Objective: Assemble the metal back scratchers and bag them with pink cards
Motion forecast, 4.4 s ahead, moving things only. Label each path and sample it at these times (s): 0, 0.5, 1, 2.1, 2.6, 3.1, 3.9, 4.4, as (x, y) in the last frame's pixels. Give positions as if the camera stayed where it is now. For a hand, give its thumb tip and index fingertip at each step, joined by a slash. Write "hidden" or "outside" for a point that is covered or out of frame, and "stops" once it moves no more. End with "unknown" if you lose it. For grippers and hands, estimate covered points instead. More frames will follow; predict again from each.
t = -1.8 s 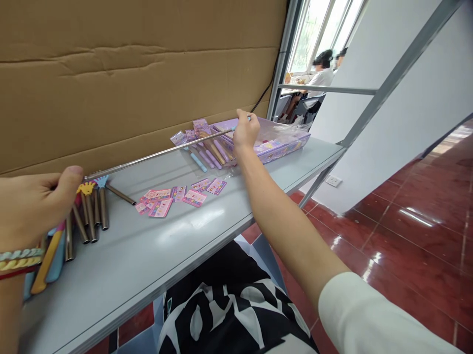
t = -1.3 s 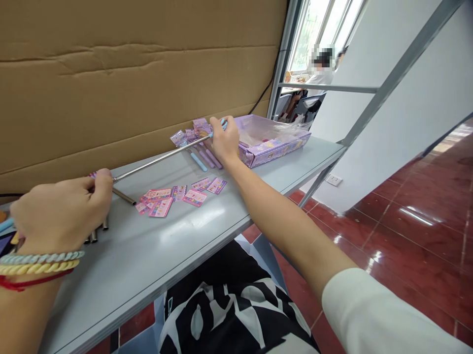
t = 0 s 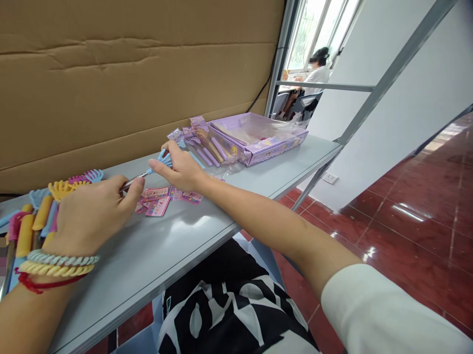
telescopic metal back scratcher with blue claw: (140, 177) (143, 181) (150, 179) (132, 156) (129, 155) (133, 174) (148, 163) (156, 160)
left hand: (138, 182)/(124, 199) (145, 185)/(140, 191) (153, 183)/(146, 191) unknown
right hand: (145, 163)/(158, 156) (141, 169)/(159, 164) (150, 154)/(173, 161) (233, 112)/(234, 129) (217, 115)/(220, 130) (144, 152)/(172, 164) (171, 132)/(178, 139) (165, 145)/(172, 119)

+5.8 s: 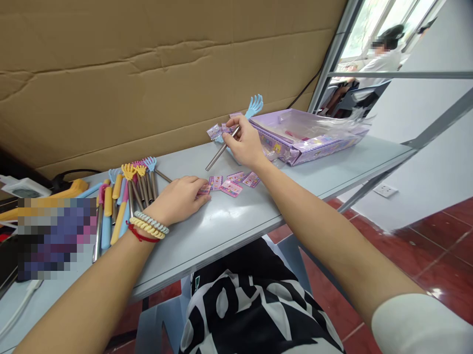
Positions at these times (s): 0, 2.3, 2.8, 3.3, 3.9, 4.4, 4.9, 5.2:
telescopic metal back scratcher with blue claw: (232, 136) (222, 154) (230, 169) (227, 165) (231, 140) (222, 147) (220, 148) (218, 148)
light blue handle grip: (124, 220) (124, 220) (119, 213) (113, 206) (188, 174) (189, 181) (183, 179) (180, 176)
left hand: (209, 194)/(208, 187) (127, 211)/(115, 217) unknown
right hand: (221, 133)/(226, 128) (221, 149)/(221, 149) (226, 167)/(225, 163) (226, 164)/(224, 161) (227, 139)/(230, 137) (214, 149)/(219, 147) (213, 142)/(222, 143) (210, 141)/(221, 144)

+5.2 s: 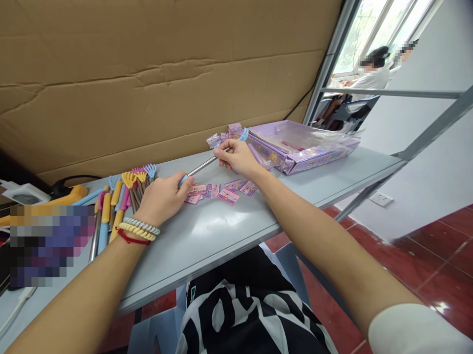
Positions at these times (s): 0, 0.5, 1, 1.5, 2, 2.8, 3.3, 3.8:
telescopic metal back scratcher with blue claw: (217, 157) (215, 160) (214, 162) (214, 157) (216, 160) (211, 165) (222, 158) (228, 168)
light blue handle grip: (179, 184) (178, 186) (178, 185) (176, 183) (176, 186) (175, 187) (182, 178) (190, 191)
left hand: (191, 179)/(186, 184) (190, 181)/(186, 182) (189, 181)/(187, 182) (188, 178)/(185, 180) (189, 180)/(187, 180) (187, 183)/(186, 182) (185, 181)/(182, 176) (191, 199)/(199, 189)
right hand: (209, 151)/(219, 153) (210, 156)/(217, 159) (207, 161)/(214, 162) (229, 134)/(236, 132) (234, 140)/(238, 141) (219, 147)/(232, 155) (236, 140)/(240, 147) (233, 149)/(239, 156)

